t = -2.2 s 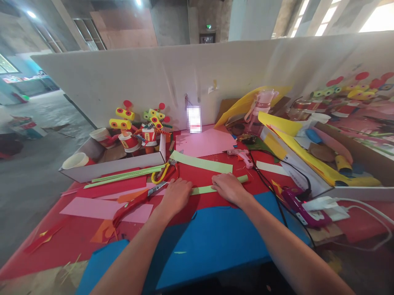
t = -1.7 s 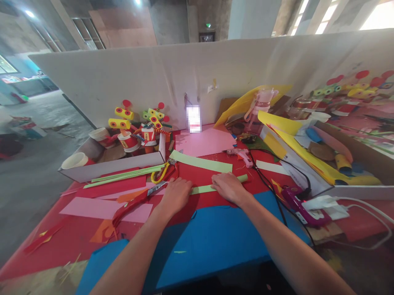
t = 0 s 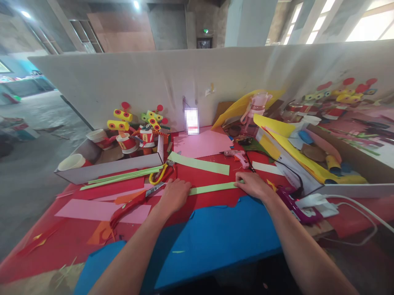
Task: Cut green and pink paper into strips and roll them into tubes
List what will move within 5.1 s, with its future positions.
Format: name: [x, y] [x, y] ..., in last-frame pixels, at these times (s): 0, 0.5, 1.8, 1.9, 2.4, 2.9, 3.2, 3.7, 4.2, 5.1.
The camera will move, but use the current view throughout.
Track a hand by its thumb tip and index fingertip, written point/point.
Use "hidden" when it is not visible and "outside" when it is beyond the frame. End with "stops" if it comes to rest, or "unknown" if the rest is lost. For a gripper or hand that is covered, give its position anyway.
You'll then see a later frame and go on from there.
left hand: [189, 188]/[189, 191] [189, 188]/[189, 191] [188, 188]/[189, 190] [188, 187]/[193, 185] [197, 194]/[201, 193] stops
right hand: [235, 183]/[239, 185] [237, 182]/[241, 184] [242, 183]/[246, 186] [242, 184]/[246, 185] [239, 178]/[234, 173] [196, 213]/[201, 188] [196, 214]/[202, 188] [210, 213]/[215, 187] [231, 191]/[230, 179] [217, 188]/[221, 188]

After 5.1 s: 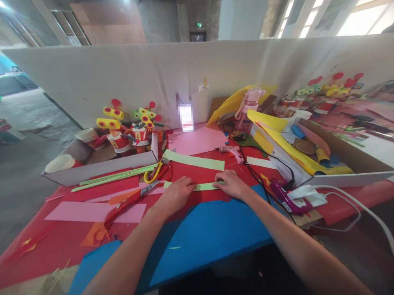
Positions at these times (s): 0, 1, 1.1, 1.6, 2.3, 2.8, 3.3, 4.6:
left hand: [190, 190]/[198, 188] [196, 193]/[206, 188] [196, 193]/[206, 188] [197, 192]/[206, 188] [195, 192]/[206, 188] [193, 192]/[204, 189] [199, 192]/[204, 188] [194, 193]/[200, 191]
right hand: [213, 184]/[216, 184] [213, 183]/[215, 182] [213, 183]/[215, 183] [219, 179]/[216, 176] [212, 209]/[209, 188] [232, 201]/[230, 185] [203, 211]/[202, 185] [207, 174]/[203, 169]

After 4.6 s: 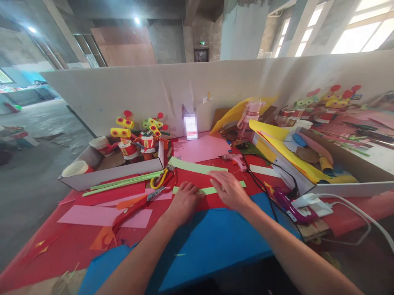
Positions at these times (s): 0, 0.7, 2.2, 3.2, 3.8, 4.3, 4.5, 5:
left hand: [199, 199]/[204, 197] [175, 182]/[175, 186] [176, 195]/[174, 201] [175, 194]/[175, 198] [204, 207]/[201, 192] [199, 224]/[192, 197] [186, 225]/[178, 198] [209, 217]/[203, 191]
right hand: [212, 181]/[208, 176] [193, 185]/[189, 185] [191, 195]/[195, 195] [194, 193]/[193, 197] [200, 218]/[194, 199] [198, 219]/[196, 198] [198, 220]/[196, 198] [199, 219]/[192, 197]

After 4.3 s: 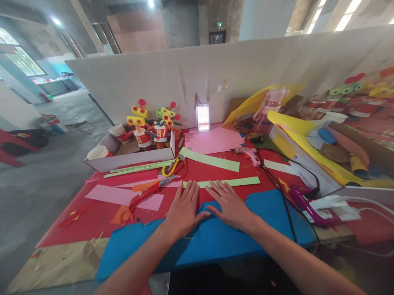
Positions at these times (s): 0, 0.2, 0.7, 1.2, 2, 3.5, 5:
left hand: [208, 212]/[201, 186] [195, 211]/[187, 186] [218, 207]/[213, 181] [199, 208]/[194, 184] [214, 212]/[208, 185] [194, 165]/[202, 162] [197, 171]/[201, 168]
right hand: [207, 208]/[205, 188] [206, 208]/[205, 187] [207, 207]/[201, 186] [231, 204]/[229, 186] [239, 200]/[240, 184] [203, 171]/[201, 160] [202, 173]/[206, 171]

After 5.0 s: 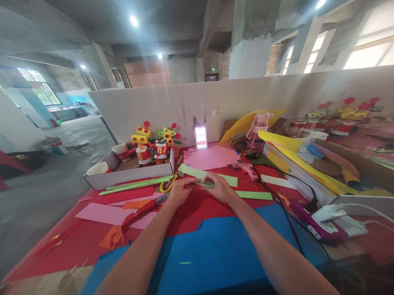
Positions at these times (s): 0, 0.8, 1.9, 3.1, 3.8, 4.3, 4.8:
folded green paper strip: [227, 192] [224, 190] [223, 189] [219, 186] [222, 190] stops

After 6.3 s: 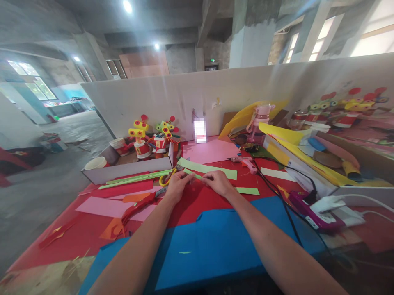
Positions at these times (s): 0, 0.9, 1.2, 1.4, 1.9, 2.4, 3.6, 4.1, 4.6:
folded green paper strip: [219, 184] [209, 179] [211, 180] [216, 183] [216, 183] [217, 184] [211, 182] [211, 182] [204, 176]
left hand: [196, 174]/[193, 180] [189, 170]/[188, 172] [195, 173]/[193, 176] [198, 174]/[196, 177] [198, 173]/[196, 178] [203, 177]/[198, 184] [196, 173]/[193, 179] [199, 175]/[196, 180] [194, 173]/[192, 178]
right hand: [200, 178]/[201, 184] [203, 178]/[206, 180] [201, 180]/[205, 180] [200, 179]/[203, 179] [201, 178]/[204, 178] [202, 179]/[202, 182] [200, 178]/[199, 178] [201, 177]/[202, 182] [200, 177]/[203, 176]

